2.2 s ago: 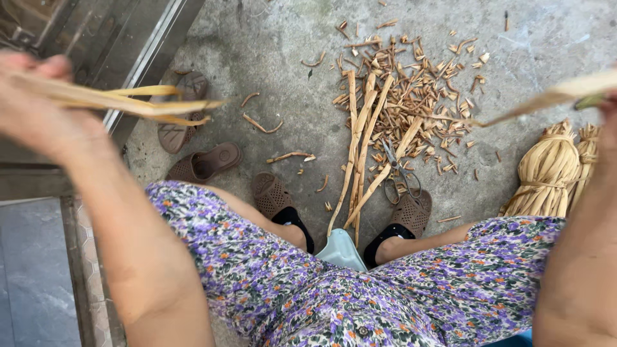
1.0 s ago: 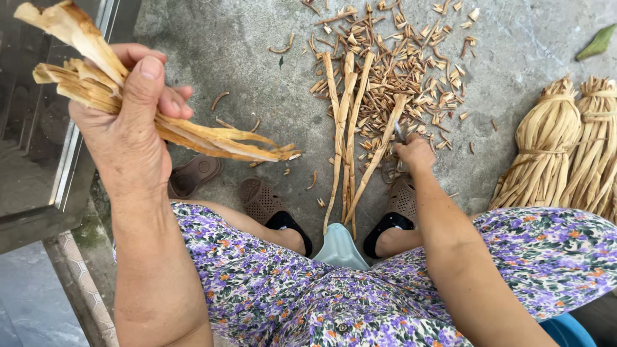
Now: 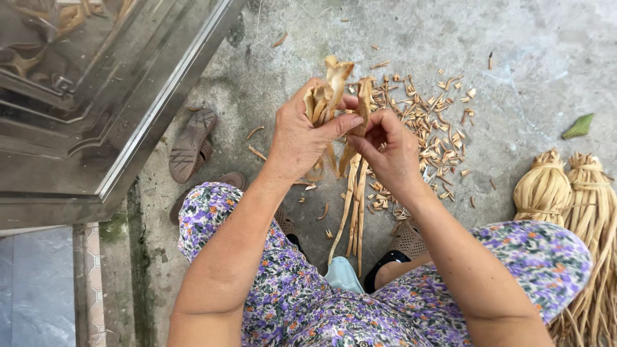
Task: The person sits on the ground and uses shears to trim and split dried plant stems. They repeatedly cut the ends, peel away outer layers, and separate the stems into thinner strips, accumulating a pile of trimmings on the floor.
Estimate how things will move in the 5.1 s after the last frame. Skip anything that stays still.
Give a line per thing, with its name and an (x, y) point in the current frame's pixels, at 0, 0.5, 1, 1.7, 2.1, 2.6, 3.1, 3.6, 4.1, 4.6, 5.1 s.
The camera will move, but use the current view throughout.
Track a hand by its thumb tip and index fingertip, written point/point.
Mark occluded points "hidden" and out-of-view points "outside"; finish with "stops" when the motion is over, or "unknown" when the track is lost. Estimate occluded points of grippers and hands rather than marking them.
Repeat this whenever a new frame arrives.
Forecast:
bundle of split dried stem strips: (323, 114) (346, 118) (353, 120) (345, 114) (347, 110) (258, 121) (94, 129) (278, 145) (235, 134) (298, 112) (335, 129)
dried plant stem: (359, 125) (377, 149) (380, 155) (359, 156) (358, 155) (380, 74) (491, 114) hidden hidden hidden hidden
dried plant stem: (361, 188) (361, 188) (361, 188) (361, 188) (361, 188) (361, 188) (361, 188) (361, 188) (376, 166) (336, 121) (372, 132)
left hand: (358, 119)/(349, 101) (381, 133)/(373, 114) (377, 129)/(365, 122) (368, 122)/(364, 110) (363, 118)/(356, 108) (194, 63)/(198, 64) (47, 101)/(50, 95) (299, 118)/(296, 112) (249, 105)/(245, 97) (328, 102)/(320, 85) (368, 130)/(363, 117)
right hand: (350, 135)/(364, 128) (394, 124)/(399, 117) (389, 122)/(393, 119) (372, 122)/(376, 102) (376, 111)/(377, 102) (526, 68)/(524, 60) (585, 86)/(577, 79) (365, 102)/(359, 96) (367, 167)/(375, 168) (335, 158)/(338, 149) (388, 131)/(398, 113)

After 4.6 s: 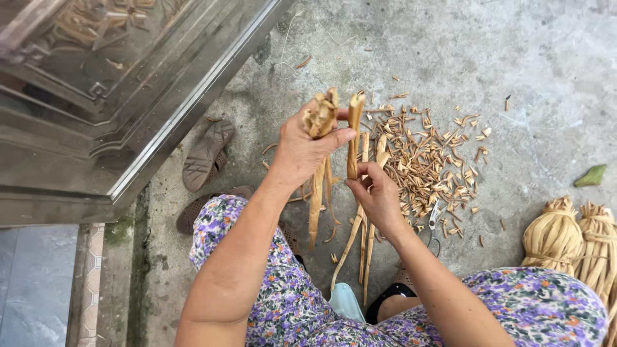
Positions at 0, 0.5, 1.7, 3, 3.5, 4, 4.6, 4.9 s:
bundle of split dried stem strips: (320, 140) (357, 162) (372, 168) (365, 162) (175, 140) (215, 140) (287, 141) (253, 149)
dried plant stem: (354, 149) (398, 174) (407, 163) (426, 169) (401, 137) hidden hidden hidden
left hand: (350, 134)/(344, 116) (389, 167)/(385, 155) (402, 170)/(382, 154) (389, 162)/(381, 152) (88, 95)/(102, 101) unknown
right hand: (348, 184)/(352, 175) (407, 169)/(419, 154) (407, 158)/(409, 147) (448, 117)/(445, 117) outside unknown

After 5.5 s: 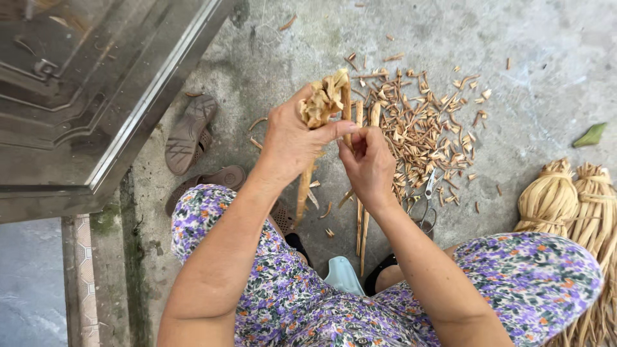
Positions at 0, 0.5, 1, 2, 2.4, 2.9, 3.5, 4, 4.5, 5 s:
bundle of split dried stem strips: (313, 125) (339, 133) (347, 138) (354, 129) (353, 127) (117, 112) (295, 126) (244, 129) (299, 123) (348, 131)
dried plant stem: (347, 130) (379, 161) (387, 164) (384, 168) (409, 140) (390, 113) (355, 122) hidden hidden hidden
dried plant stem: (366, 207) (366, 207) (366, 207) (366, 207) (366, 207) (366, 207) (366, 207) (370, 179) (369, 140) (382, 118)
left hand: (351, 126)/(336, 104) (377, 134)/(374, 119) (379, 139)/(374, 128) (380, 136)/(375, 123) (377, 130)/(374, 120) (16, 80)/(34, 82) (319, 126)/(313, 102) (271, 107)/(259, 98) (325, 121)/(317, 103) (372, 140)/(372, 107)
right hand: (341, 143)/(357, 142) (394, 139)/(406, 125) (395, 137)/(399, 133) (395, 130)/(396, 118) (438, 100)/(430, 99) outside (366, 117)/(361, 113) (366, 167)/(375, 169) (363, 149)/(372, 149) (399, 155)/(397, 139)

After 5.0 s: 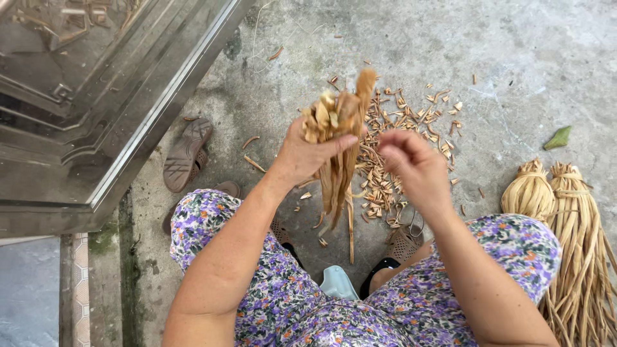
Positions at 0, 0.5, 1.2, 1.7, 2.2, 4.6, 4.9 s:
bundle of split dried stem strips: (333, 135) (338, 142) (346, 152) (347, 150) (341, 147) (153, 116) (265, 126)
dried plant stem: (359, 120) (394, 144) (384, 147) (396, 143) (381, 142) (515, 117) (283, 127)
left hand: (353, 141)/(352, 114) (367, 153)/(359, 125) (373, 162)/(361, 138) (381, 156)/(368, 136) (367, 147)/(358, 127) (140, 85)/(124, 74) (291, 113)/(285, 95)
right hand: (378, 154)/(375, 141) (384, 147)/(392, 126) (391, 146)/(392, 138) (398, 133)/(395, 130) (378, 144)/(383, 123) (557, 86)/(552, 77) (303, 131)/(300, 109)

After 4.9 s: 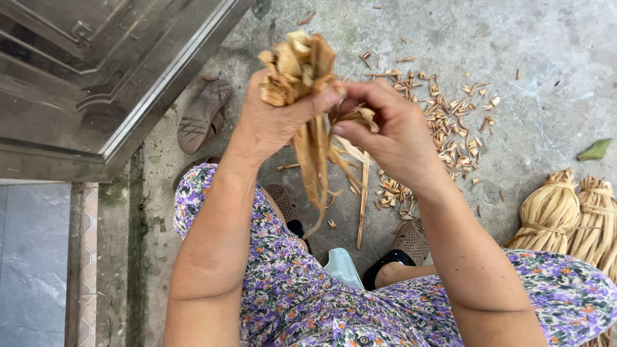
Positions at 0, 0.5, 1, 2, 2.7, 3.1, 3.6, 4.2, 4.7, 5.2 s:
bundle of split dried stem strips: (304, 106) (298, 123) (267, 100) (376, 118) (385, 123) (391, 122) (383, 113) (394, 113) (172, 63) (204, 68)
dried plant stem: (365, 178) (365, 178) (366, 169) (410, 138) (418, 113) (414, 122) (417, 123) (426, 121) (454, 76) hidden
left hand: (334, 96)/(330, 75) (321, 115)/(310, 87) (294, 88)/(285, 74) (402, 127)/(402, 98) (404, 127)/(397, 102) (417, 125)/(397, 107) (409, 117)/(405, 96) (414, 112)/(405, 85) (91, 20)/(97, 23) (199, 39)/(176, 23)
right hand: (342, 117)/(343, 92) (388, 77)/(380, 64) (358, 172)/(367, 173) (413, 122)/(425, 106) (427, 115)/(433, 108) (418, 116)/(425, 108) (429, 109)/(433, 101) (454, 89)/(447, 88) outside unknown

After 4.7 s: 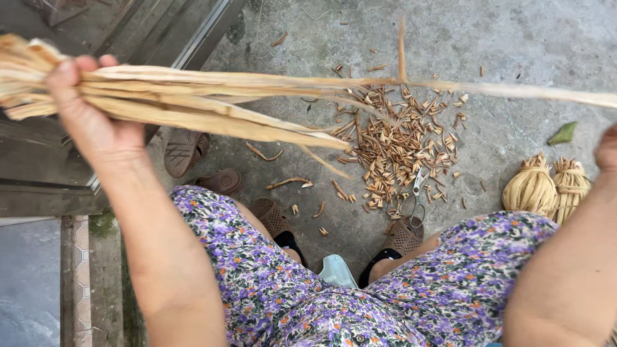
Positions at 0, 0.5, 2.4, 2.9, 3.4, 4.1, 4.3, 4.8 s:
bundle of split dried stem strips: (149, 96) (177, 100) hidden (247, 173) (291, 186) (295, 191) stops
metal shears: (416, 189) (416, 189) (416, 189) (405, 201) (403, 201) (422, 193) (422, 164) (467, 133)
left hand: (68, 66)/(74, 68) (170, 73)/(148, 61) unknown

